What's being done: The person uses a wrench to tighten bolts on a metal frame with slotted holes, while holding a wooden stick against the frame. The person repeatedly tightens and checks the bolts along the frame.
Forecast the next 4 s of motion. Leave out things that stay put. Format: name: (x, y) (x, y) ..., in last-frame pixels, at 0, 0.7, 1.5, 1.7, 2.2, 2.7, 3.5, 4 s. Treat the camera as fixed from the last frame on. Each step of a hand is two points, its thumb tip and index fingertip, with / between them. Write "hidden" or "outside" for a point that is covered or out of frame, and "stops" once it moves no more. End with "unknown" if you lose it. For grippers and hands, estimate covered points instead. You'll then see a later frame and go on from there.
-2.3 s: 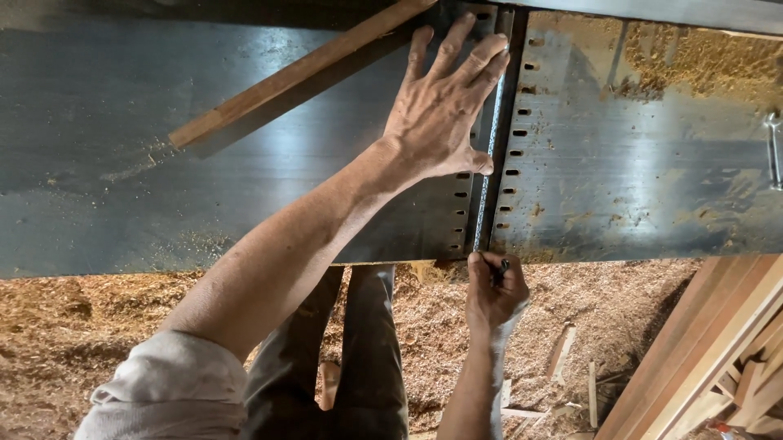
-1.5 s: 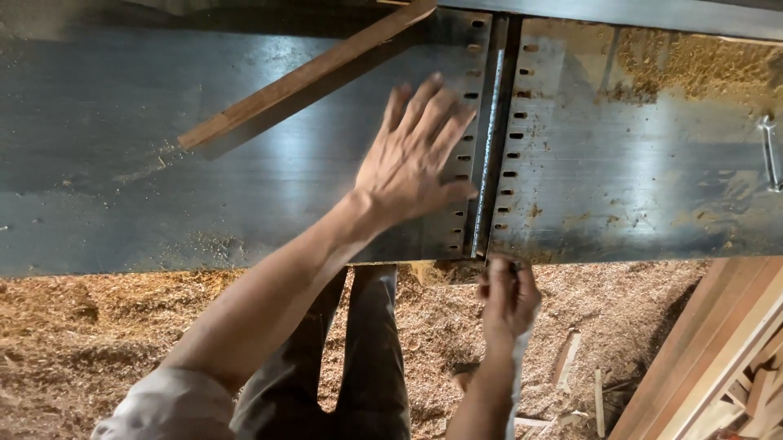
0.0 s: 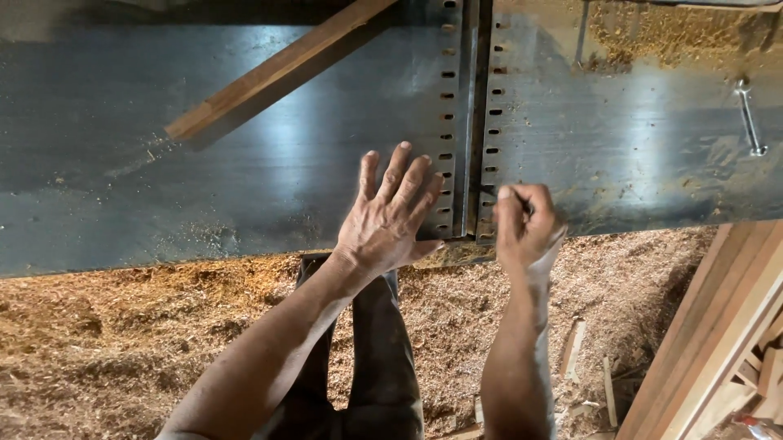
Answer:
small dark wrench: (509, 198) (494, 218) (513, 151) (511, 168) (522, 67) (495, 98) (524, 47) (516, 27)
right hand: (512, 190)/(507, 194) (498, 226)/(502, 222) (499, 154)/(504, 159) (502, 168)/(505, 170) (533, 62)/(527, 62) (502, 104)/(500, 101) (530, 49)/(524, 43) (511, 22)/(515, 15)

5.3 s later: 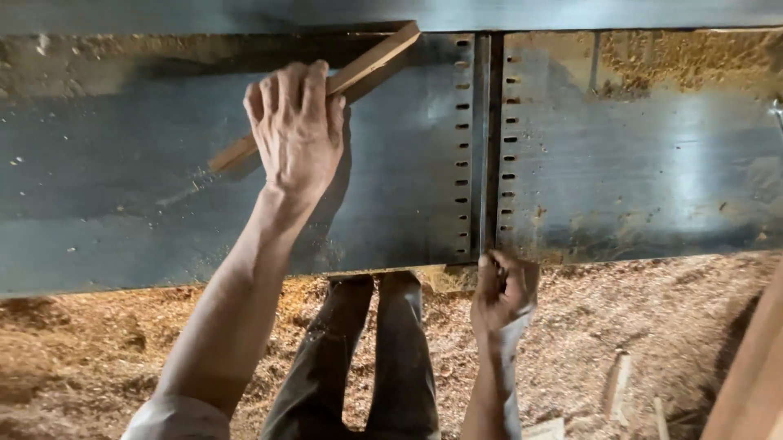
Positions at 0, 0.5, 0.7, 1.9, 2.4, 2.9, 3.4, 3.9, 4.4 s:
small dark wrench: (502, 276) (508, 285) (508, 286) (513, 287) (543, 269) (536, 80) (518, 61) (526, 55) (527, 60)
wooden stick: (316, 95) (392, 102) (396, 100) (332, 82) stops
left hand: (342, 89)/(320, 65) (425, 101)/(425, 83) (432, 100)/(427, 84) (483, 166)/(484, 128) (478, 170)/(491, 126) (482, 167)/(495, 124) (491, 163)/(503, 122) stops
right hand: (489, 259)/(492, 256) (485, 257)/(489, 257) (488, 256)/(491, 255) (488, 259)/(497, 257) (516, 253)/(526, 251) (540, 75)/(533, 72) (522, 51)/(520, 57) (540, 47)/(531, 53) (537, 54)/(533, 57)

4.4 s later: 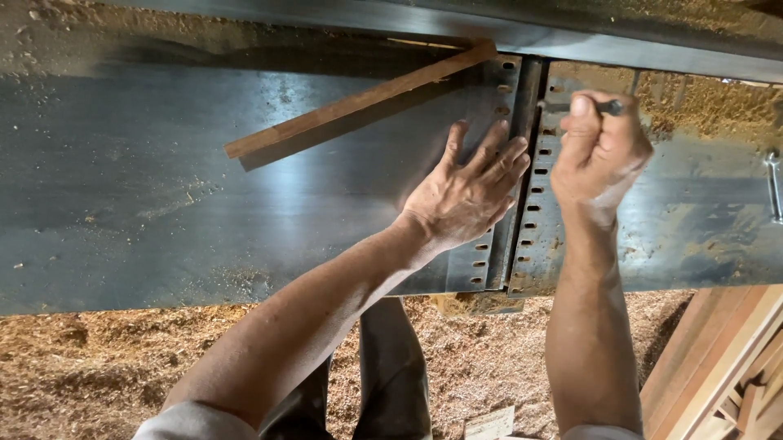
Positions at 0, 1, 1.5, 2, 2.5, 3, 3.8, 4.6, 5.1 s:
small dark wrench: (580, 108) (579, 138) (561, 155) (533, 162) (527, 161) (568, 144) (578, 112) (554, 254) (533, 275)
right hand: (595, 106)/(584, 104) (587, 136)/(583, 132) (565, 157)/(563, 154) (537, 173)/(538, 170) (528, 172)/(528, 170) (567, 137)/(577, 135) (574, 97)/(569, 107) (564, 247)/(554, 248) (532, 278)/(537, 272)

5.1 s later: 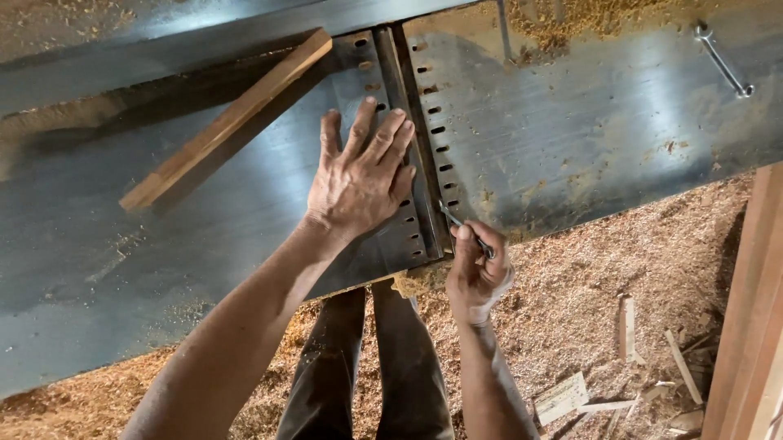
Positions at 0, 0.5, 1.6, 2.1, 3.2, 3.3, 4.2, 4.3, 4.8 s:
small dark wrench: (466, 230) (460, 241) (457, 233) (496, 235) (449, 217) (446, 216) (449, 215) (448, 213) (455, 216)
left hand: (409, 166)/(410, 127) (409, 166)/(411, 127) (412, 164)/(410, 123) (429, 184)/(409, 120) (424, 178)/(412, 116) stops
right hand: (467, 233)/(469, 225) (458, 235)/(455, 233) (458, 229)/(454, 230) (499, 236)/(502, 233) (446, 216)/(452, 209) (442, 215)/(451, 208) (448, 215)/(452, 209) (444, 214)/(452, 205) (456, 217)/(463, 208)

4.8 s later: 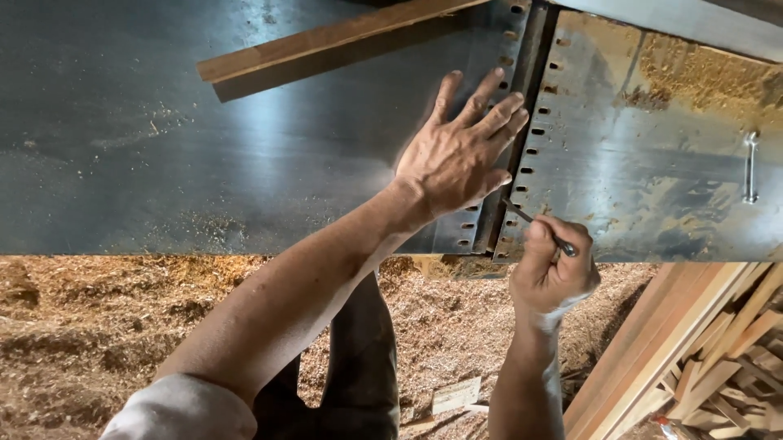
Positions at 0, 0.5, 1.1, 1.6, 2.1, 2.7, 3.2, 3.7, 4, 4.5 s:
small dark wrench: (538, 227) (565, 213) (511, 261) (493, 287) (502, 290) (496, 289) (496, 287) (500, 287) (499, 286) (522, 274)
wooden stick: (343, 33) (343, 33) (343, 33) (374, 48) (425, 56) (412, 139) (392, 137) (363, 79) (329, 56) (329, 56)
left hand: (509, 178)/(529, 112) (507, 180)/(522, 116) (514, 166)/(542, 111) (444, 60)/(439, 27) (493, 75)/(486, 49) (470, 158)/(467, 134) (444, 152)/(436, 128) (424, 94)/(401, 63) (522, 149)/(521, 93) (503, 154)/(531, 93)
right hand: (544, 229)/(546, 222) (575, 212)/(570, 206) (505, 252)/(505, 249) (480, 256)/(492, 251) (487, 255)/(490, 252) (486, 255)/(484, 252) (483, 251)/(482, 247) (488, 253)/(490, 248) (486, 256)/(492, 247) (495, 263)/(499, 254)

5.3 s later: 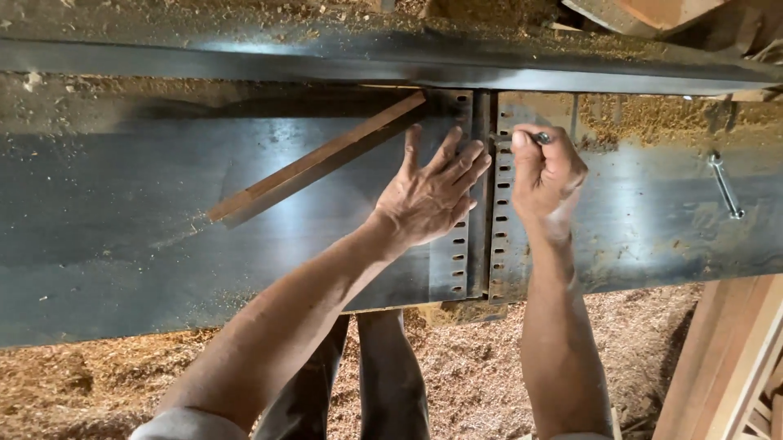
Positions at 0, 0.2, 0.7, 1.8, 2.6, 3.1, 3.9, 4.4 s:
small dark wrench: (521, 138) (516, 135) (513, 135) (557, 163) (538, 217) (559, 227) stops
left hand: (469, 204)/(485, 159) (469, 203)/(485, 157) (469, 201)/(483, 157) (474, 204)/(488, 162) (468, 210)/(447, 155) (487, 221)/(474, 158) (492, 221)/(477, 153) (493, 224)/(476, 153)
right hand: (523, 134)/(519, 129) (517, 129)/(514, 127) (513, 127)/(511, 124) (560, 160)/(556, 159) (539, 223)/(543, 209) (555, 238)/(565, 228) stops

